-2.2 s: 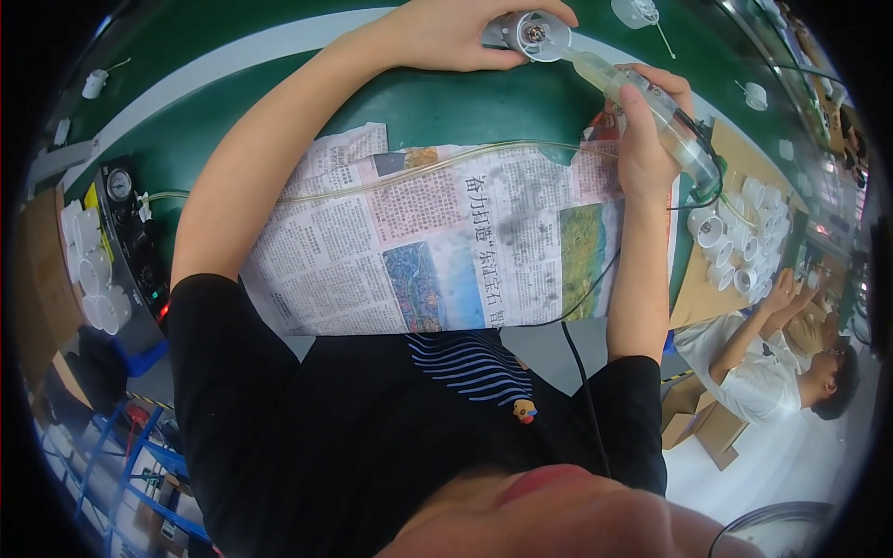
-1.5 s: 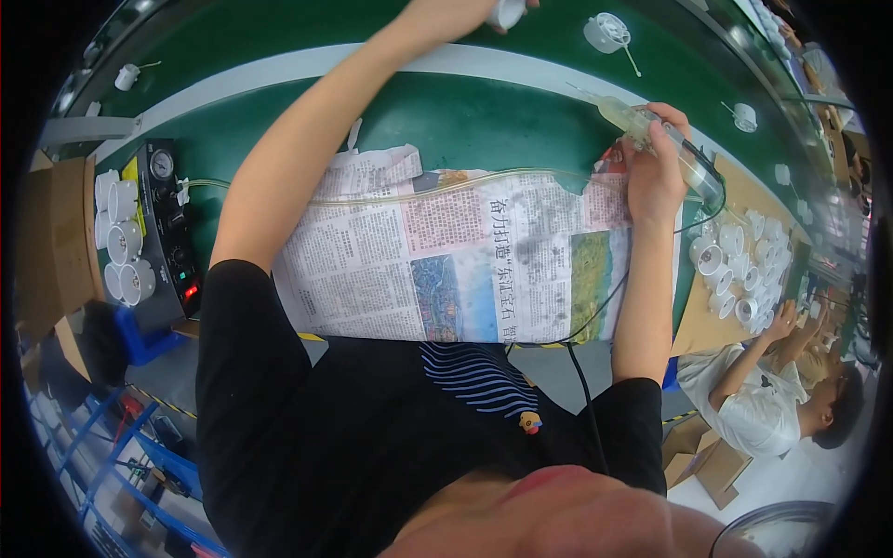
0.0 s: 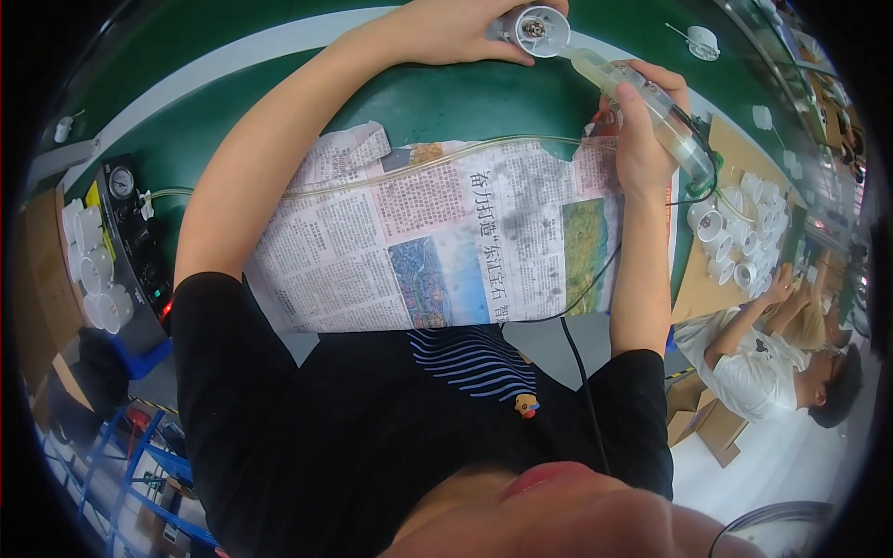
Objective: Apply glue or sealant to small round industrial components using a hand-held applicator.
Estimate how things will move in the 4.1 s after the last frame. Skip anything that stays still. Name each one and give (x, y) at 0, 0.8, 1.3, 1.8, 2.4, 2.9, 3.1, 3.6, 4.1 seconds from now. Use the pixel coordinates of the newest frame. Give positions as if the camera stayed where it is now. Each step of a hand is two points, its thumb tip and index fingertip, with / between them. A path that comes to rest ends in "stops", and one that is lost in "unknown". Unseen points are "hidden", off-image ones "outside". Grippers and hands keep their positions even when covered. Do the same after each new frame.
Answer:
clear glue syringe applicator: (646, 107) (661, 104) (658, 101) (683, 97) (667, 100) (661, 99) (662, 98) (654, 101) (642, 91)
white round wired component: (702, 43) (702, 43) (702, 43) (702, 43) (702, 43) (702, 43) (702, 43) outside (548, 6)
left hand: (525, 59)/(555, 13) outside (502, 2)/outside (496, 3)/outside (500, 9)/outside outside outside outside (518, 33)/outside
right hand: (619, 88)/(631, 69) (639, 76)/(651, 62) (649, 79)/(646, 64) (709, 90)/(672, 64) (694, 85)/(646, 60) (687, 82)/(639, 60) (686, 80)/(640, 57) (671, 80)/(628, 59) (627, 74)/(629, 52)

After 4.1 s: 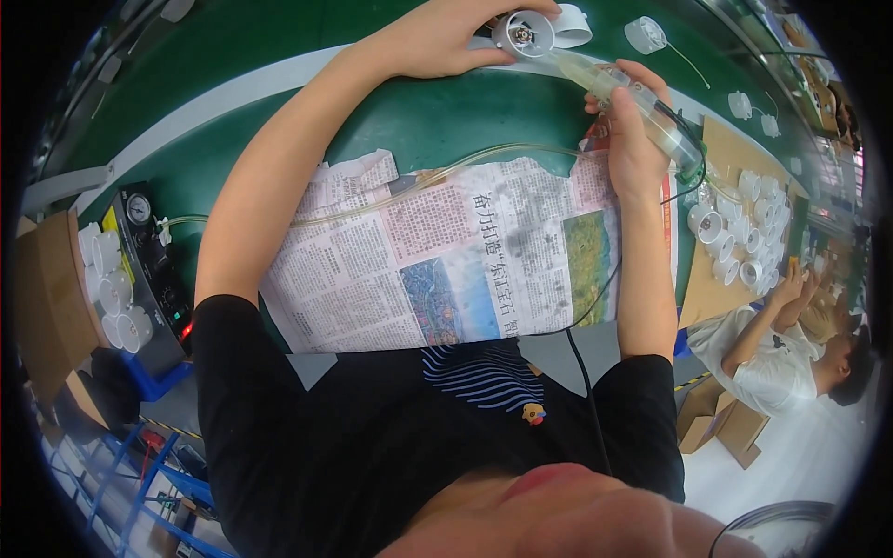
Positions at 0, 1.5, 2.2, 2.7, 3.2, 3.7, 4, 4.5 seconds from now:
clear glue syringe applicator: (631, 102) (639, 107) (638, 112) (623, 88) (613, 84) (631, 87) (636, 87) (634, 100)
white round wired component: (527, 33) hidden hidden hidden hidden (170, 44) stops
white round wired component: (569, 25) (497, 5) (498, 19) (504, 24) (502, 27) (297, 3) (188, 30) (188, 30)
white round wired component: (645, 35) (645, 35) (645, 35) (645, 35) (645, 35) (645, 35) (645, 35) outside
left hand: (508, 57)/(557, 7) (501, 10)/outside (497, 39)/outside (502, 46)/(533, 1) (504, 44)/outside outside outside (493, 7)/outside
right hand: (615, 87)/(615, 64) (619, 85)/(615, 71) (624, 90)/(616, 70) (592, 73)/(612, 50) (571, 71)/(592, 46) (601, 65)/(610, 46) (623, 62)/(614, 45) (622, 78)/(613, 56)

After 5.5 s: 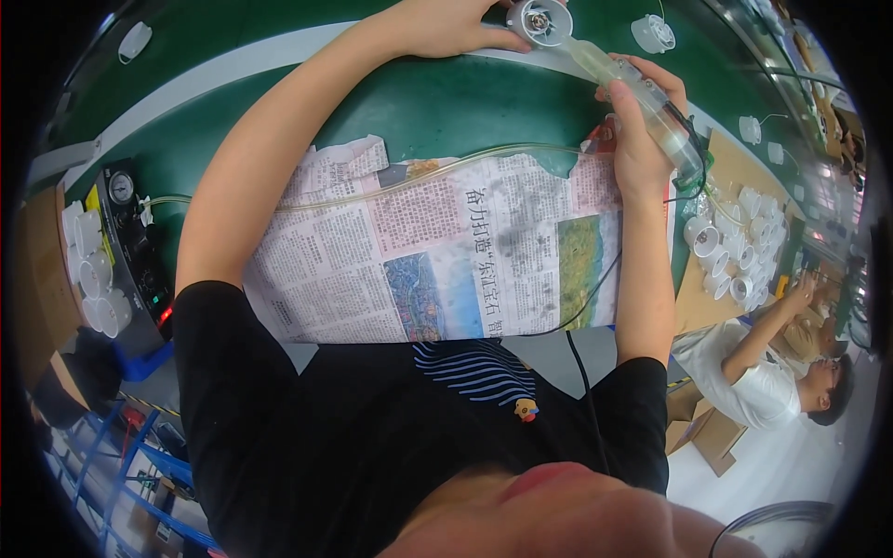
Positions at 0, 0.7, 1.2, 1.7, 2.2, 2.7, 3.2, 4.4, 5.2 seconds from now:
clear glue syringe applicator: (642, 102) (654, 106) (649, 104) (650, 106) (650, 102) (637, 87) (636, 85) (655, 102) (657, 107)
white round wired component: hidden hidden hidden outside outside (544, 15) (538, 12) hidden hidden
white round wired component: (652, 33) (652, 33) (652, 33) (652, 33) (652, 33) (652, 33) (652, 33) outside outside
left hand: (524, 45)/outside outside outside outside (502, 5)/outside (515, 23)/outside (512, 21)/outside (514, 11)/outside (514, 19)/outside
right hand: (610, 83)/(628, 62) (632, 85)/(637, 65) (622, 86)/(628, 67) (624, 85)/(630, 66) (623, 82)/(630, 61) (599, 67)/(616, 44) (599, 66)/(618, 46) (634, 81)/(638, 60) (638, 84)/(642, 62)

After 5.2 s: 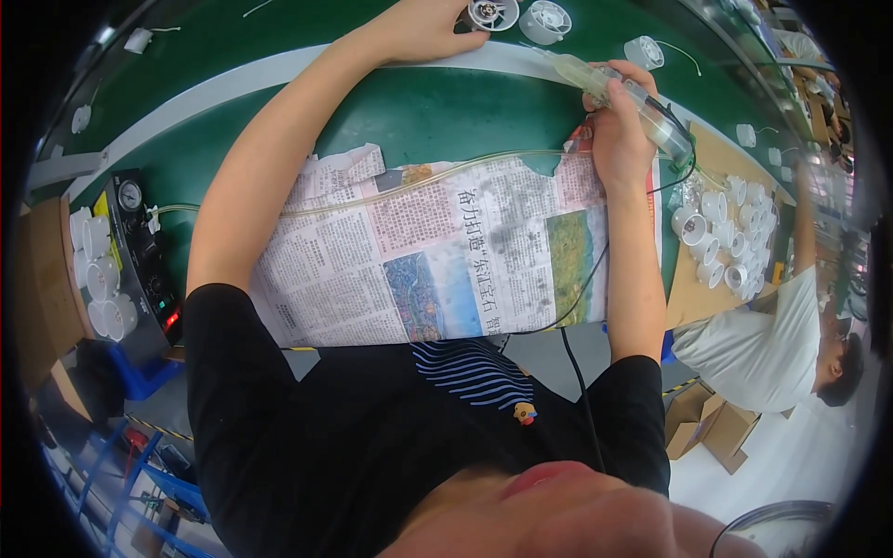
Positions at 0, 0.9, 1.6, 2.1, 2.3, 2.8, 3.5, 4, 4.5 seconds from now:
clear glue syringe applicator: (631, 102) (609, 93) (641, 102) (633, 99) (631, 99) (615, 91) (619, 89) (621, 95) (619, 97)
white round wired component: (491, 11) (507, 26) hidden hidden hidden hidden (112, 103) stops
white round wired component: (544, 21) (544, 21) (504, 20) (489, 9) (500, 12) (511, 26) (480, 8) hidden hidden
white round wired component: (643, 53) (643, 53) (643, 53) (643, 53) (643, 53) (643, 53) (643, 53) (486, 4) (513, 27)
left hand: (493, 33)/outside (496, 51)/(530, 11) (503, 39)/(527, 11) (491, 26)/outside (494, 34)/outside (503, 55)/(534, 7) (478, 12)/outside (484, 14)/outside (500, 48)/(529, 9)
right hand: (610, 82)/(614, 61) (570, 82)/(592, 58) (637, 81)/(632, 63) (618, 83)/(617, 62) (610, 83)/(611, 61) (578, 79)/(597, 57) (583, 76)/(601, 56) (587, 77)/(600, 59) (589, 81)/(601, 60)

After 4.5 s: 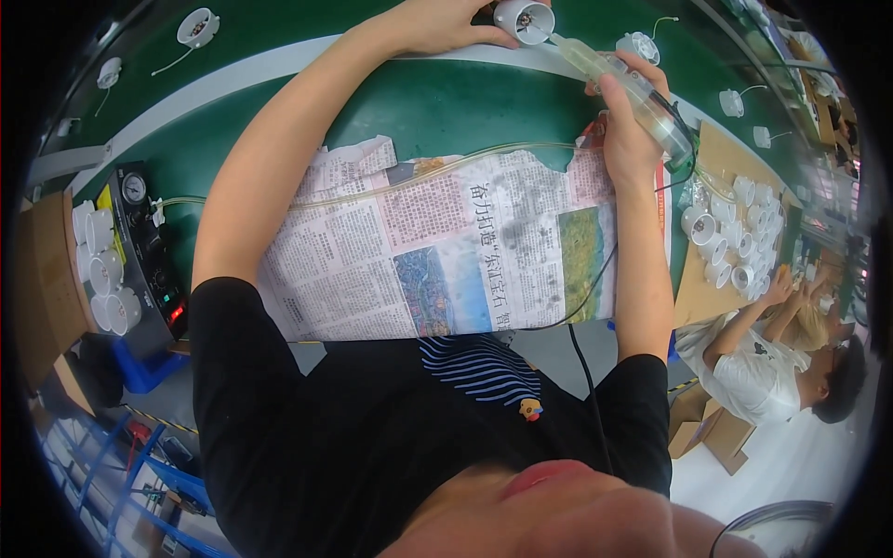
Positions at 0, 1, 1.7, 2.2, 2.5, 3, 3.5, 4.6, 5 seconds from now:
white round wired component: (527, 21) (526, 22) hidden hidden hidden hidden outside stops
white round wired component: (636, 50) (636, 50) (636, 50) (526, 16) (531, 22) (529, 23) outside stops
white round wired component: (730, 103) (730, 103) (730, 103) (730, 103) (730, 103) (730, 103) (730, 103) (730, 103) outside
left hand: (514, 42)/(544, 3) (517, 44)/(543, 2) (518, 27)/outside (513, 33)/outside (514, 42)/(544, 3) (515, 43)/(543, 3) outside (506, 13)/outside (497, 13)/outside

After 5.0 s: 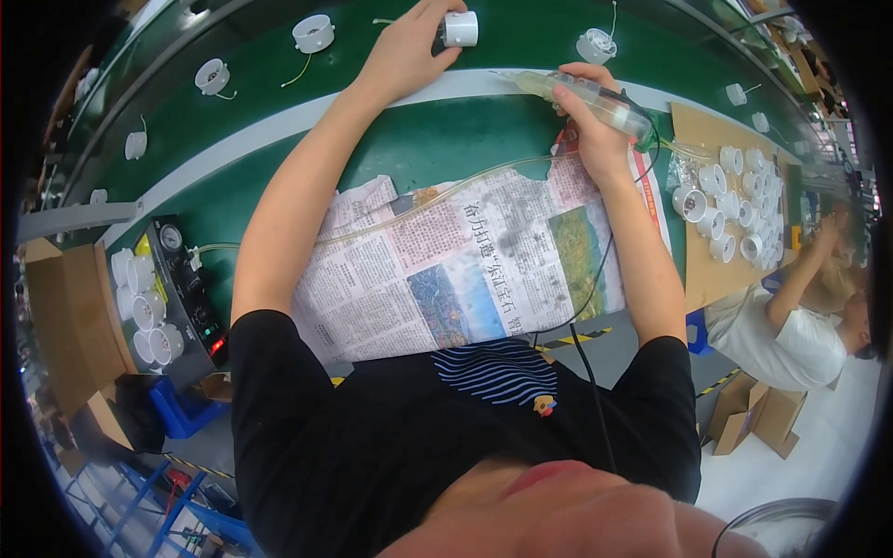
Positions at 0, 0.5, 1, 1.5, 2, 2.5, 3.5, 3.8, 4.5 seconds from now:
white round wired component: (459, 29) (490, 65) (506, 65) (476, 33) (314, 39) stops
white round wired component: (596, 45) (596, 45) (596, 45) (596, 45) (486, 36) (476, 27) (504, 60) (504, 59) (466, 11)
left hand: (460, 51)/(462, 8) (479, 93)/(501, 43) (481, 94)/(506, 43) (466, 48)/(480, 7) (466, 56)/(478, 16) (459, 50)/(455, 11) (477, 47)/(488, 34) (474, 48)/(486, 35) (448, 32)/outside

